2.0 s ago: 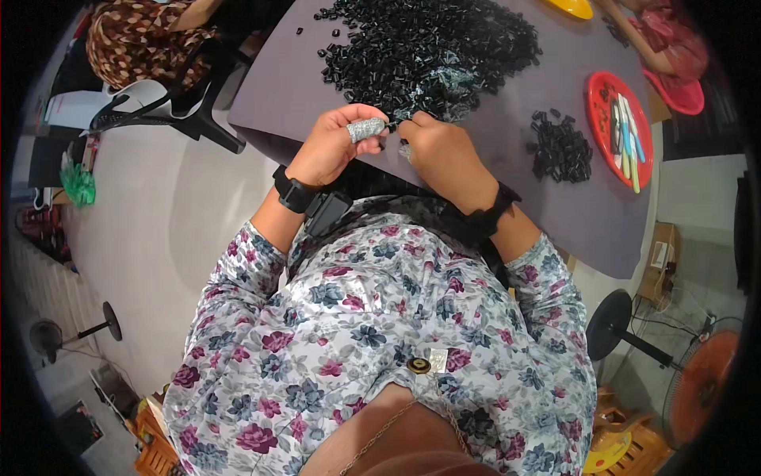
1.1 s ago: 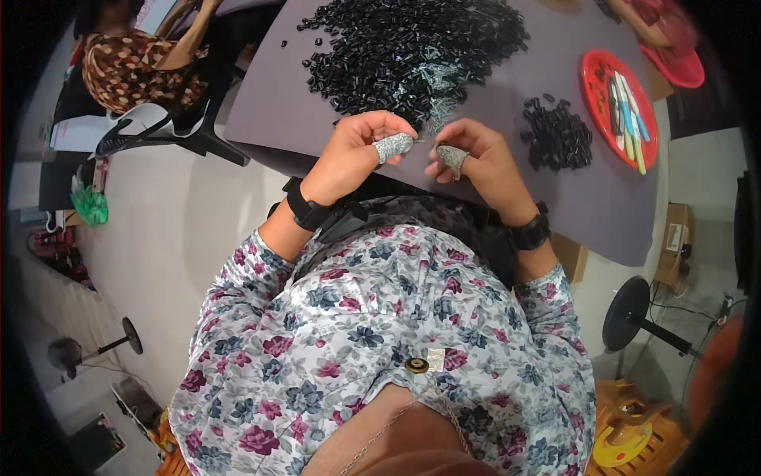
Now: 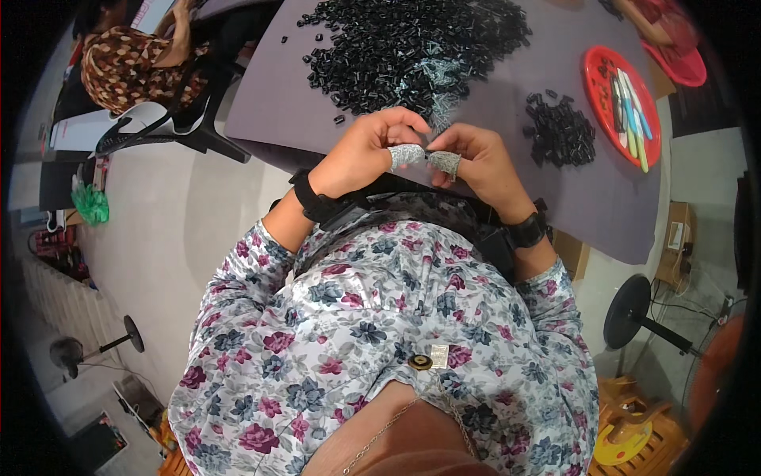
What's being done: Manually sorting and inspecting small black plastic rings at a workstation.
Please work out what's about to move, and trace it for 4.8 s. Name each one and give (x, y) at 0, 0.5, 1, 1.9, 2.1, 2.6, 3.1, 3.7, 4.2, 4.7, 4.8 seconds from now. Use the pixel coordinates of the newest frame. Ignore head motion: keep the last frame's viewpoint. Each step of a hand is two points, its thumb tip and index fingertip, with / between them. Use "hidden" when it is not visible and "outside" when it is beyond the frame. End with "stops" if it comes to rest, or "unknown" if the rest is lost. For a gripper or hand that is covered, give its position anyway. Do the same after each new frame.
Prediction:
left hand: (414, 153)/(428, 134) (418, 151)/(430, 132) (418, 150)/(431, 128) (422, 163)/(441, 136) (414, 165)/(442, 137) (421, 183)/(450, 152) (449, 163)/(464, 140) (391, 109)/(396, 87) (332, 129)/(344, 112) (364, 147)/(389, 130) (364, 145)/(389, 129)
right hand: (436, 156)/(429, 150) (438, 153)/(431, 147) (438, 169)/(418, 150) (441, 173)/(436, 152) (446, 174)/(444, 155) (437, 190)/(441, 176) (454, 184)/(459, 164) (493, 155)/(503, 145) (464, 142)/(452, 130) (466, 150)/(442, 131) (470, 151)/(447, 133)

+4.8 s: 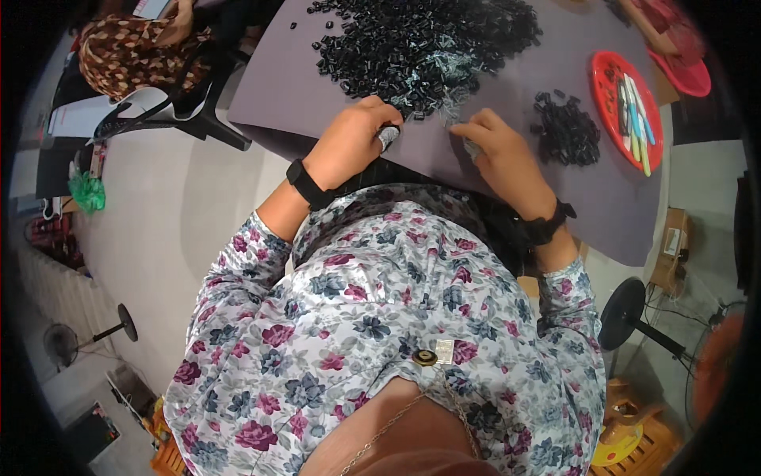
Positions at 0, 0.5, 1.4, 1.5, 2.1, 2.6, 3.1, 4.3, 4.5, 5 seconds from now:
small black plastic ring: (396, 127) (398, 129) (412, 130) (405, 124) hidden hidden hidden hidden hidden hidden
left hand: (370, 135)/(397, 120) (370, 141)/(396, 121) (392, 134)/(412, 124) (386, 129)/(404, 119) (370, 116)/(385, 98) (352, 121)/(376, 97) (348, 124)/(372, 105) (339, 118)/(365, 98) (338, 120)/(366, 98) (323, 115)/(352, 92)
right hand: (478, 146)/(455, 127) (473, 145)/(454, 130) (457, 149)/(452, 134) (462, 152)/(454, 137) (459, 156)/(453, 143) stops

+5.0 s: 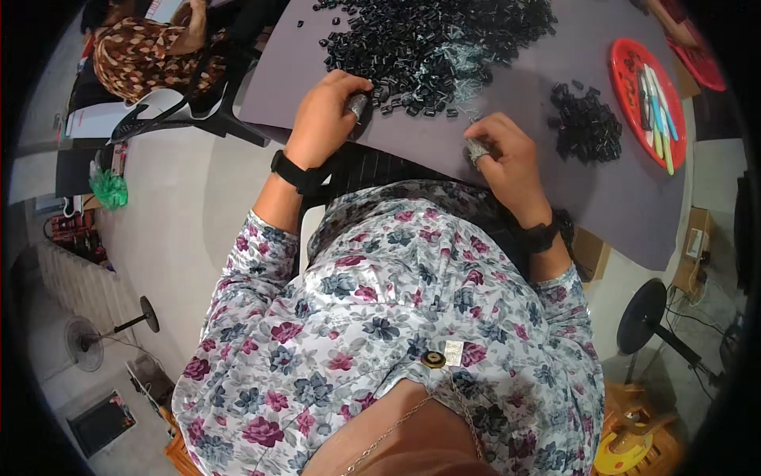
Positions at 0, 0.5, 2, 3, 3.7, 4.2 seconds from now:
small metal pin: hidden hidden (444, 126) (473, 115) (447, 115) (440, 133)
left hand: (338, 108)/(366, 85) (360, 105)/(378, 90) (412, 130)/(434, 119) (412, 133)/(423, 125) (412, 129)/(424, 122) (411, 136)/(432, 128)
right hand: (480, 150)/(474, 134) (481, 150)/(474, 135) (457, 136)/(450, 115) (485, 135)/(478, 114) (462, 128)/(453, 118) (458, 139)/(443, 133)

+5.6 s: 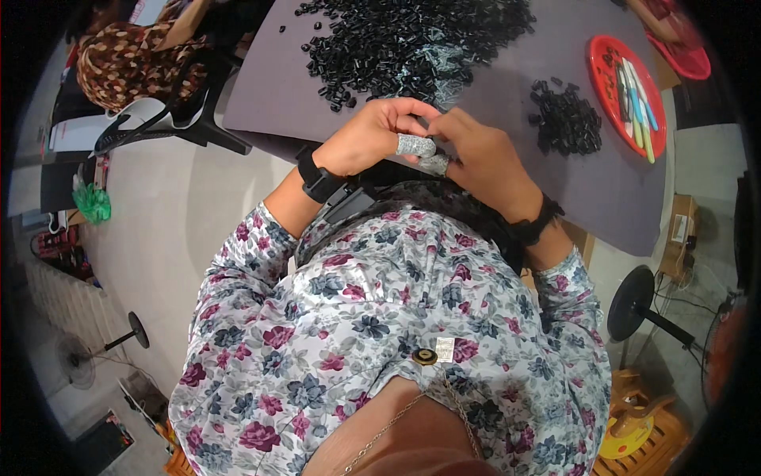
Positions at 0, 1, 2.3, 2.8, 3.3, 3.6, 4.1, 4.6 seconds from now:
left hand: (425, 146)/(440, 118) (347, 97)/(361, 82) (383, 119)/(393, 113) (406, 129)/(413, 128) (401, 129)/(416, 123) (405, 131)/(418, 127) (414, 128)/(422, 120) (402, 134)/(416, 127)
right hand: (444, 156)/(434, 134) (539, 128)/(544, 115) (484, 136)/(479, 121) (473, 129)/(469, 116) (469, 127)/(458, 106) (457, 131)/(444, 109) (490, 106)/(482, 96) (467, 129)/(459, 117)

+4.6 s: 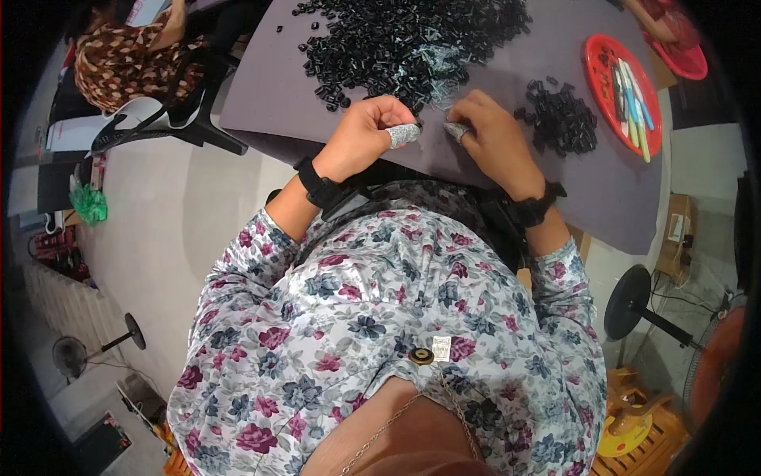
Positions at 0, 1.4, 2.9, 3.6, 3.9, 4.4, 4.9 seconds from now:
small black plastic ring: (420, 125) (415, 122) (417, 124) (384, 109) (381, 103) (386, 103) (415, 121)
left hand: (400, 133)/(414, 126) (397, 128)/(408, 122) (400, 130)/(412, 122) (371, 108)/(374, 102) (367, 104)/(371, 99) (372, 105)/(376, 99) (397, 128)/(409, 117)
right hand: (464, 128)/(456, 116) (457, 120)/(451, 107) (438, 128)/(427, 113) (430, 116)/(420, 112) (411, 115)/(405, 112) (415, 115)/(411, 108) (434, 127)/(416, 115)

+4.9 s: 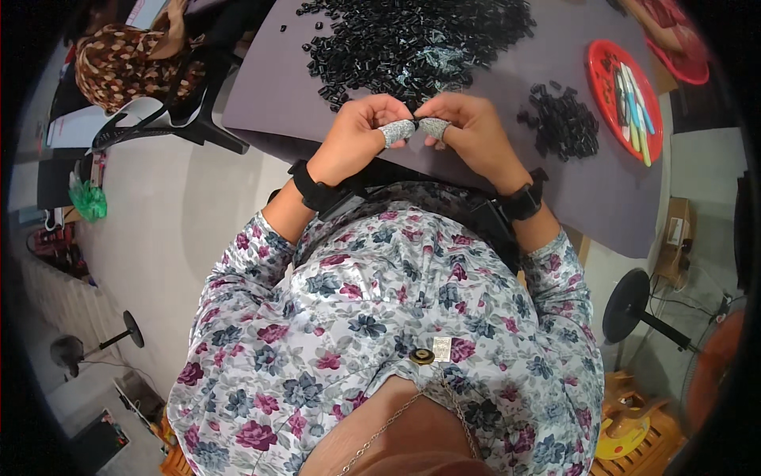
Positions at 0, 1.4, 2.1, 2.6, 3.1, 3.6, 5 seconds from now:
small black plastic ring: (416, 123) (425, 132) (429, 130) (430, 132) (433, 141) hidden hidden
left hand: (399, 129)/(411, 119) (411, 132)/(421, 130) (413, 129)/(425, 125) (414, 130)/(429, 125) (421, 136)/(433, 117) (423, 146)/(439, 120) (420, 134)/(436, 108)
right hand: (435, 128)/(418, 117) (445, 140)/(431, 131) (445, 137)/(434, 130) (447, 140)/(436, 132) (442, 154)/(422, 135) (445, 155)/(436, 136) (456, 159)/(460, 143)

